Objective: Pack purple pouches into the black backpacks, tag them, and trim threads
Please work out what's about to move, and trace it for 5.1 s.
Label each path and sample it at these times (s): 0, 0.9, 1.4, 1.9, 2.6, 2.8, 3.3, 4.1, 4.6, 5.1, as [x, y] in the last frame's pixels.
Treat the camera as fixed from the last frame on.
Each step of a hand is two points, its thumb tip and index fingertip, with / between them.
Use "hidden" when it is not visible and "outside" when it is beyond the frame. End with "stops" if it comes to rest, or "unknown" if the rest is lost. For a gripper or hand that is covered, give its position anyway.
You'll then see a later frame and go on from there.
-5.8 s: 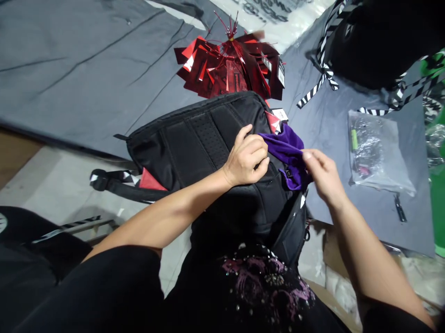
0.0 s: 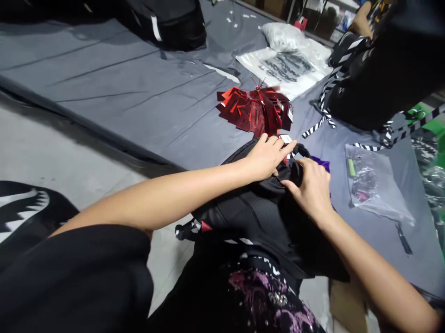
black backpack: [264, 208] [262, 196] [265, 199] [263, 199] [261, 202] [262, 203] [253, 195] stops
purple fabric pouch: [321, 166] [321, 166] [318, 172] [360, 185] [289, 161] [298, 161] [292, 161] [300, 166] [290, 160] [290, 158]
left hand: [278, 172]/[295, 142] [277, 169]/[292, 143] [278, 170]/[291, 144] [278, 169]/[290, 144] [274, 160]/[284, 140] [275, 154]/[285, 142] [272, 151]/[283, 141] [271, 162]/[280, 140] [273, 159]/[281, 140] [276, 161]/[281, 141]
right hand: [285, 179]/[294, 162] [294, 164]/[297, 146] [324, 190]/[321, 189] [398, 174]/[384, 175] [278, 186]/[276, 179] [277, 183]/[275, 177] [280, 180]/[275, 175] [295, 184]/[290, 175] [274, 181]/[274, 176] [272, 183]/[271, 176]

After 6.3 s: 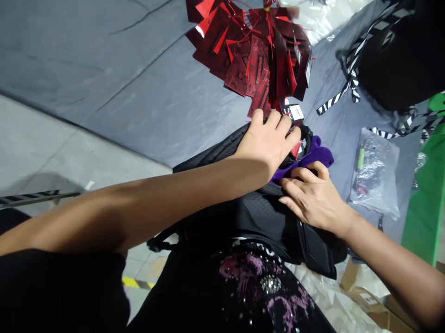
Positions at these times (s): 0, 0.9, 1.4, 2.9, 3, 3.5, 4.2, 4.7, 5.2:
black backpack: [257, 205] [260, 203] [260, 209] [273, 231] [272, 231] [274, 224] [265, 222] [263, 218] [253, 217]
purple fabric pouch: [308, 159] [358, 179] [307, 166] [307, 174] [307, 175] [307, 169] [302, 161] [306, 167] [296, 158]
left hand: [286, 161]/[299, 129] [283, 161]/[300, 130] [288, 161]/[298, 131] [251, 160]/[291, 125] [250, 160]/[289, 121] [245, 154]/[280, 115] [250, 153]/[276, 114] [248, 156]/[277, 113] [252, 153]/[276, 115]
right hand: [279, 197]/[278, 187] [358, 181]/[355, 163] [280, 199]/[282, 188] [277, 196]/[281, 193] [277, 196]/[281, 192] [272, 194]/[269, 182] [251, 196]/[253, 173] [270, 197]/[268, 178] [251, 195]/[254, 172]

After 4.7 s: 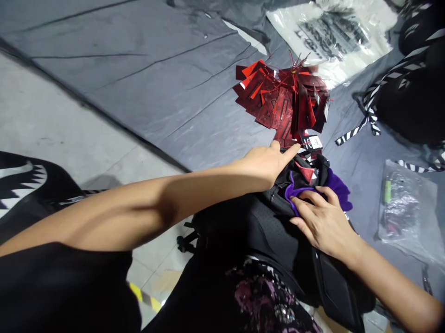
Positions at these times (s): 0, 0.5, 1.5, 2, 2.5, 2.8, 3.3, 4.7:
black backpack: [282, 236] [273, 234] [276, 230] [276, 228] [277, 225] [276, 226] [272, 225] [269, 222]
purple fabric pouch: [323, 192] [314, 184] [318, 184] [319, 191] [316, 186] stops
right hand: [288, 216]/[287, 199] [272, 213]/[275, 192] [272, 213]/[270, 193] [291, 214]/[289, 200] [276, 210]/[274, 190] [273, 211]/[268, 191] [270, 209]/[268, 192] [282, 213]/[280, 194]

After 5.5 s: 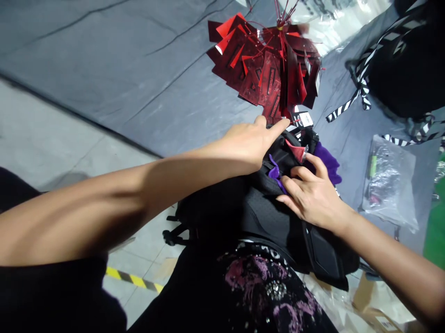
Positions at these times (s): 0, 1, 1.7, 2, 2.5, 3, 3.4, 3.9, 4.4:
black backpack: [263, 211] [272, 205] [271, 211] [270, 213] [272, 217] [291, 257] [282, 252] [270, 227] [257, 221]
purple fabric pouch: [316, 166] [416, 179] [370, 184] stops
small white and pink packet: hidden hidden hidden hidden [383, 225] [347, 274] hidden hidden hidden
left hand: [263, 158]/[287, 122] [282, 149]/[289, 122] [278, 151]/[280, 122] [273, 157]/[285, 123] [274, 158]/[290, 123] [376, 280]/[345, 259] [308, 246]/[309, 237] [251, 196]/[223, 153] [249, 192]/[222, 150]
right hand: [277, 198]/[277, 183] outside [372, 203]/[373, 202] [374, 214]/[373, 207] [393, 232]/[386, 230] [368, 270]/[373, 264] [350, 247]/[338, 243] [281, 185]/[276, 189] [253, 169]/[248, 171]

